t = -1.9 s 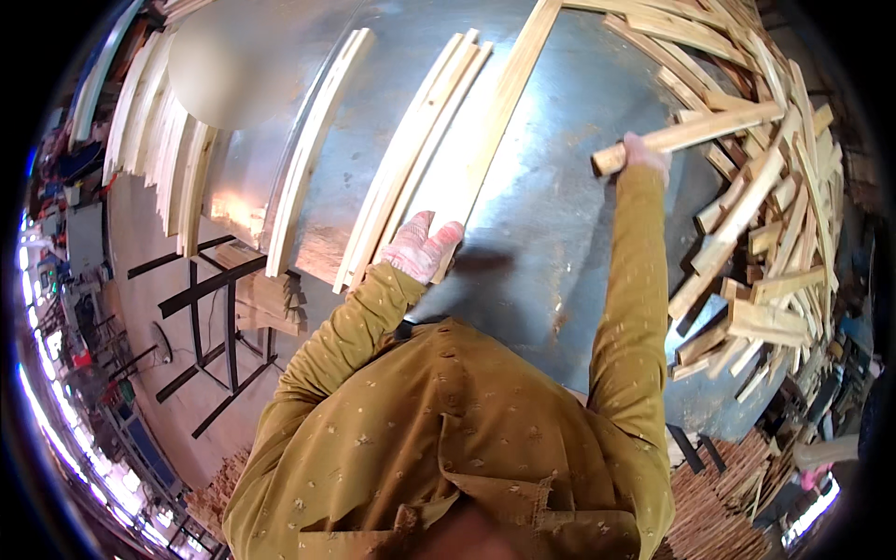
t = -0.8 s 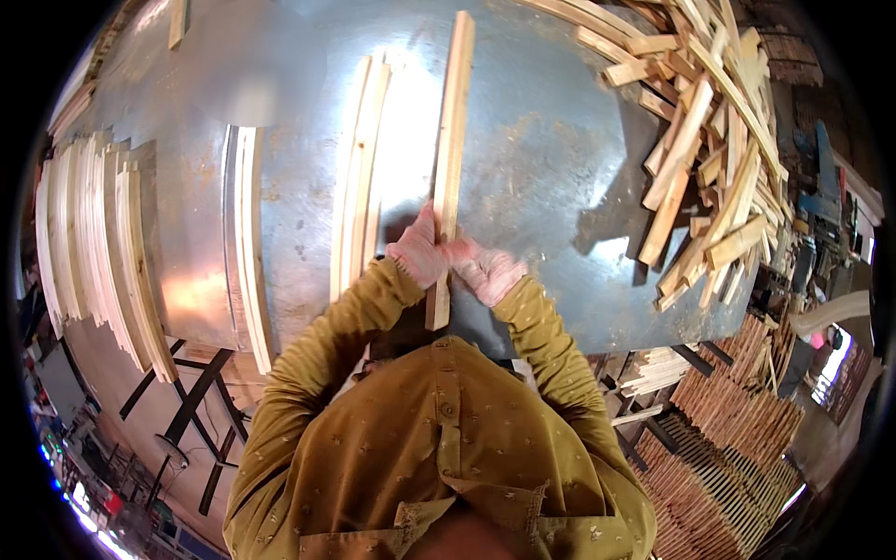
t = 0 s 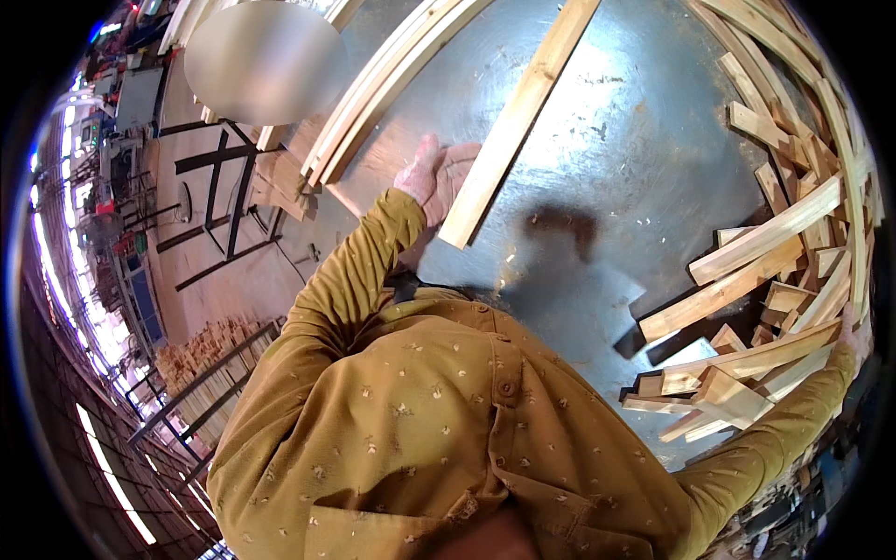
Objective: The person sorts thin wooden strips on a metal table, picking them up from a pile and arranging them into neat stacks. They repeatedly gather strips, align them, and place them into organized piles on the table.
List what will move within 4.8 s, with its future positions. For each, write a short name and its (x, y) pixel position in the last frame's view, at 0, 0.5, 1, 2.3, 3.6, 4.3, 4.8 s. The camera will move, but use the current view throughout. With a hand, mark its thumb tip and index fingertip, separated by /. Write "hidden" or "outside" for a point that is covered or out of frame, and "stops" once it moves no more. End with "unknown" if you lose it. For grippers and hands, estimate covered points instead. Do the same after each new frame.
tan wooden strip with small knots: (525, 109) (422, 58) (389, 88) hidden hidden hidden hidden
yellowish wooden strip: (850, 189) (802, 121) (635, 133) hidden hidden hidden hidden
pale wooden strip: (770, 231) (770, 231) (753, 166) (261, 122) (468, 114) hidden hidden
orange-tan wooden strip: hidden hidden hidden hidden (596, 159) (475, 77) (444, 79)
left hand: (454, 153)/(481, 159) (365, 154)/(340, 132) (504, 176)/(539, 203) (302, 136)/(305, 99) (446, 170)/(436, 151) (392, 175)/(382, 151) (483, 209)/(480, 143)
right hand: (849, 303)/(870, 304) (783, 218)/(824, 215) (640, 158)/(650, 175) (385, 122)/(413, 82) (583, 169)/(585, 156) (598, 153)/(653, 142) (738, 186)/(765, 211)

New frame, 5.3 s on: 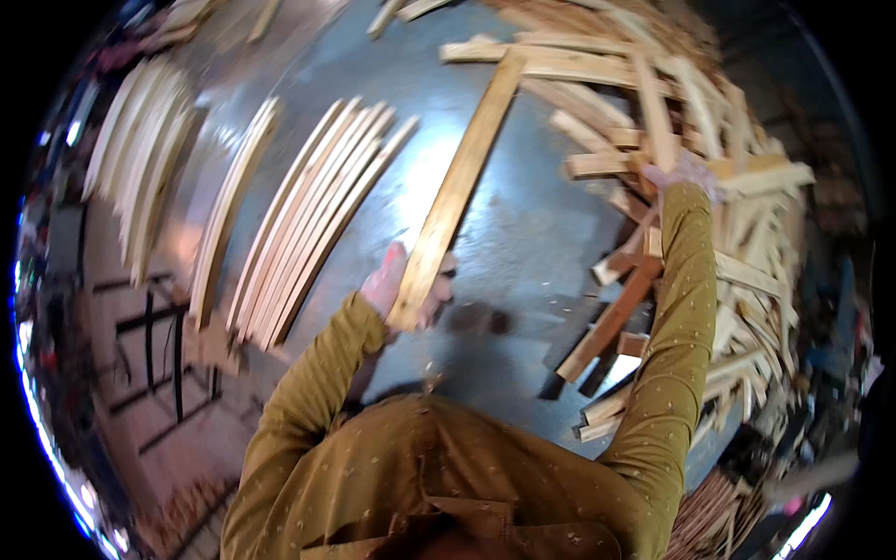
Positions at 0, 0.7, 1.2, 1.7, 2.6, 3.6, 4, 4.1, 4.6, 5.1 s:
golden wooden strip: (459, 185) (251, 198) (237, 217) (237, 217) hidden hidden hidden hidden hidden hidden
short wooden strip: hidden (694, 137) (553, 191) (497, 211) (301, 220) (244, 24) (255, 6) stops
cream wooden strip: hidden (715, 146) (503, 348) (490, 291) (376, 250) (352, 245) hidden hidden hidden hidden
wide pale wooden strip: hidden hidden hidden hidden hidden hidden (725, 194) (728, 207) (515, 206) (425, 221)
left hand: (388, 246)/(447, 265) (225, 288)/(211, 274) (347, 266)/(348, 237) (455, 312)/(443, 301) (280, 270)/(264, 255) (224, 72)/(231, 79) (373, 186)/(375, 166) (422, 273)/(424, 241) (506, 306)/(519, 272) (424, 267)/(431, 252)
right hand: (653, 163)/(685, 145) (665, 190)/(686, 175) (543, 280)/(518, 232) (492, 302)/(487, 285) (340, 275)/(381, 259) (692, 292)/(726, 290) (730, 220)/(746, 215) (733, 197)/(734, 198) (678, 188)/(698, 161) (744, 216)/(768, 196)

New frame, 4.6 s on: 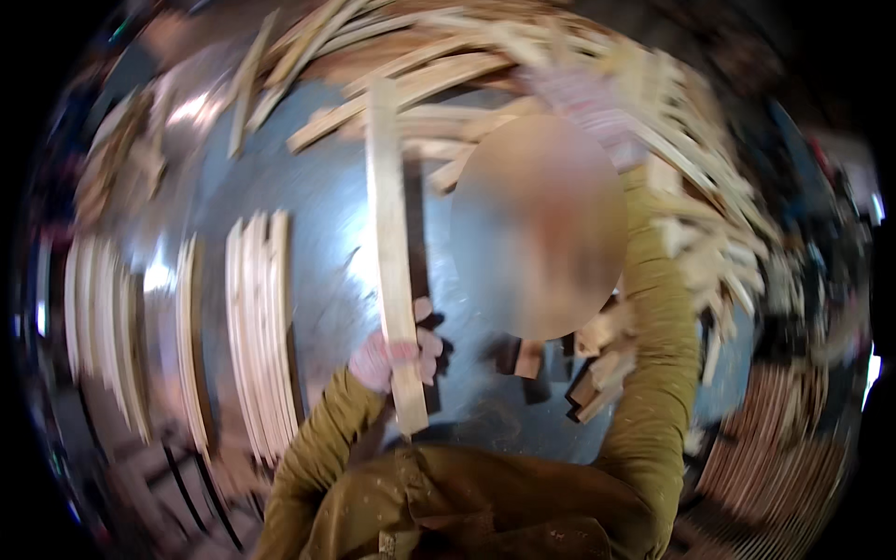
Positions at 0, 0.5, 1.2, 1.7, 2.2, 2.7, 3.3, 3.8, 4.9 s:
wide pale wooden strip: (392, 252) (337, 295) (291, 313) hidden hidden hidden hidden hidden hidden
light wooden strip: hidden hidden (487, 132) (340, 333) (348, 332) (240, 306) (210, 316) hidden hidden
pinkish knotted wooden strip: hidden hidden (464, 251) (388, 358) (370, 332) (295, 321) (295, 321) (295, 321) hidden
tan wooden strip: hidden hidden hidden hidden hidden hidden (550, 137) (513, 187) (309, 298)
left hand: (415, 345)/(427, 307) (348, 335)/(356, 319) (324, 373)/(277, 352) (347, 378)/(352, 359) (362, 396)/(365, 363) (279, 412)/(246, 382) (219, 413)/(186, 386) (426, 360)/(401, 297) (327, 394)/(298, 370)
right hand: (550, 152)/(560, 115) (653, 139)/(669, 106) (570, 249)/(554, 230) (386, 297)/(381, 301) (377, 263)/(369, 288) (405, 273)/(421, 261) (490, 176)/(495, 123) (460, 246)/(452, 230) (444, 308)/(419, 305)

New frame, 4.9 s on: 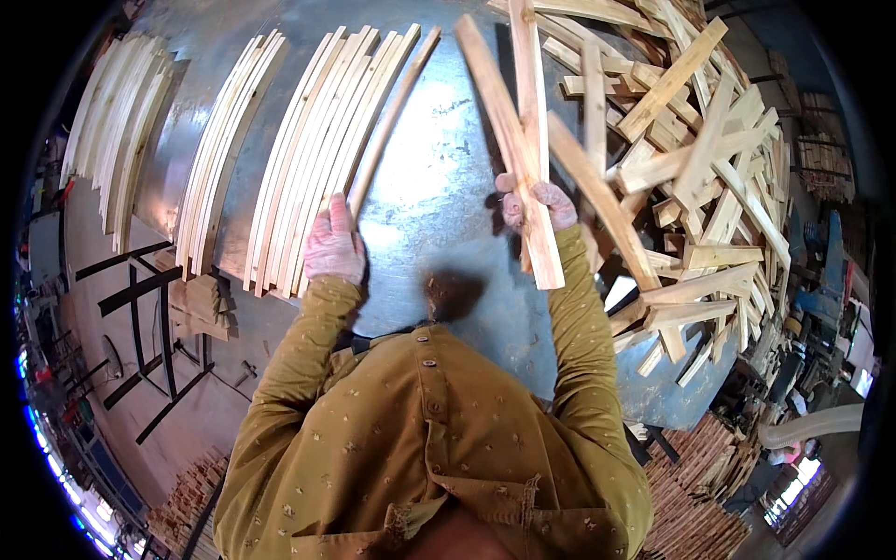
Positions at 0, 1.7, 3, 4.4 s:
pinkish wooden strip: (511, 147) (320, 102) hidden hidden
pale wooden strip: (529, 98) (384, 134) hidden hidden
light wooden strip: hidden (586, 82) (603, 200) (424, 152)
left hand: (357, 234)/(337, 197) (300, 205)/(278, 188) (449, 222)/(448, 145) (407, 261)/(415, 239)
right hand: (537, 187)/(504, 176) (579, 103)/(579, 66) (581, 187)/(576, 156) (576, 199)/(608, 158)

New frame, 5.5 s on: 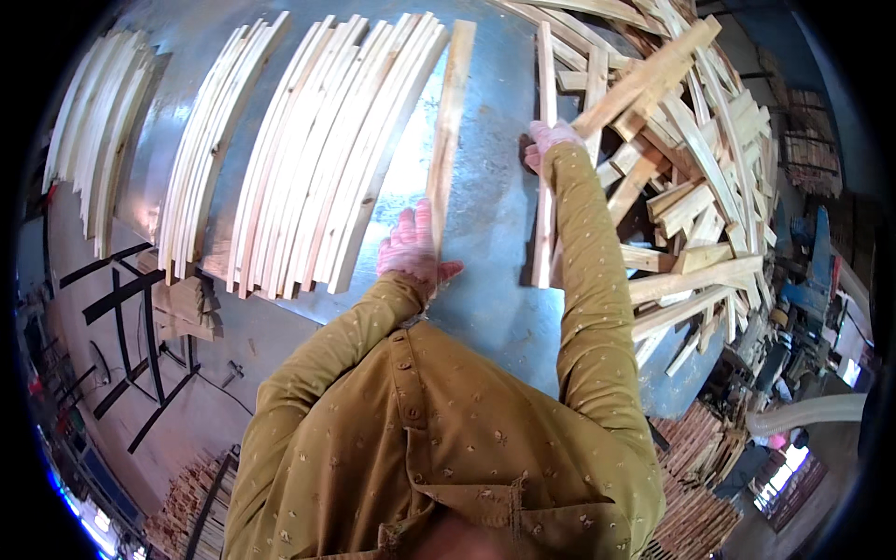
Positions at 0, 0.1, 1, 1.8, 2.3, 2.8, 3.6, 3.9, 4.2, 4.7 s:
tan wooden strip: (447, 147) (446, 137) (406, 128) (406, 128) hidden hidden hidden hidden hidden hidden
whitish wooden strip: (546, 154) (535, 164) (499, 150) (230, 112) (238, 124) hidden hidden hidden hidden hidden
wooden strip with large dark knot: hidden hidden hidden (608, 113) (579, 126) (435, 38) (305, 49) (320, 18) outside hidden
left hand: (457, 267)/(423, 203) (452, 258)/(438, 196) (414, 221)/(379, 180) (210, 202)/(192, 192) (214, 204)/(188, 177) (220, 207)/(192, 178) (265, 209)/(289, 178) (253, 204)/(260, 186) (182, 179)/(172, 173) (220, 162)/(216, 131)
right hand: (532, 125)/(537, 130) (523, 136)/(537, 138) (432, 170)/(439, 108) (585, 164)/(619, 156) (622, 88)/(587, 57) outside (278, 155)/(306, 136) (312, 114)/(338, 89) outside (232, 158)/(268, 144)

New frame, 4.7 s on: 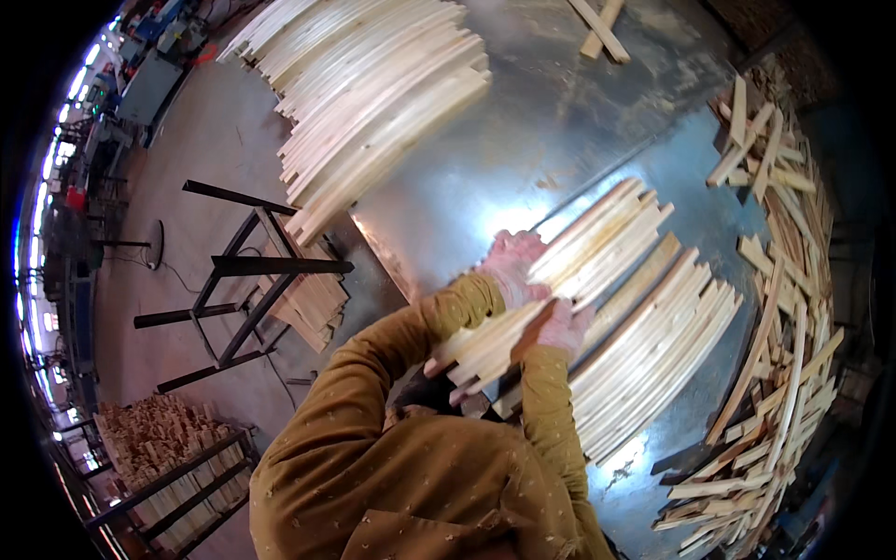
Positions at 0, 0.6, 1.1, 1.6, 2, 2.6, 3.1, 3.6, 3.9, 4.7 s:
small bundle of wooden strips: (553, 287) (431, 158) (395, 126) (371, 99) (384, 93) (397, 79) (397, 79) (397, 79) (397, 79) hidden
large bundle of wooden strips: (647, 343) (647, 343) (647, 343) (647, 343) (647, 343) (647, 343) (621, 375) (637, 362) (609, 391) (627, 376)
left hand: (544, 293)/(540, 247) (425, 139)/(413, 118) (379, 124)/(378, 110) (339, 85)/(334, 80) (354, 86)/(336, 74) (510, 160)/(511, 134) (604, 355)/(604, 306) (638, 308)/(638, 261) (696, 293)/(698, 263) (625, 329)/(627, 291)
right hand: (562, 304)/(582, 304) (416, 177)/(485, 162) (369, 161)/(438, 141) (343, 137)/(395, 125) (334, 163)/(363, 161) (677, 415)/(669, 414) (643, 397)/(659, 378) (641, 396)/(656, 384) (618, 427)/(642, 418) (620, 439)/(620, 426)

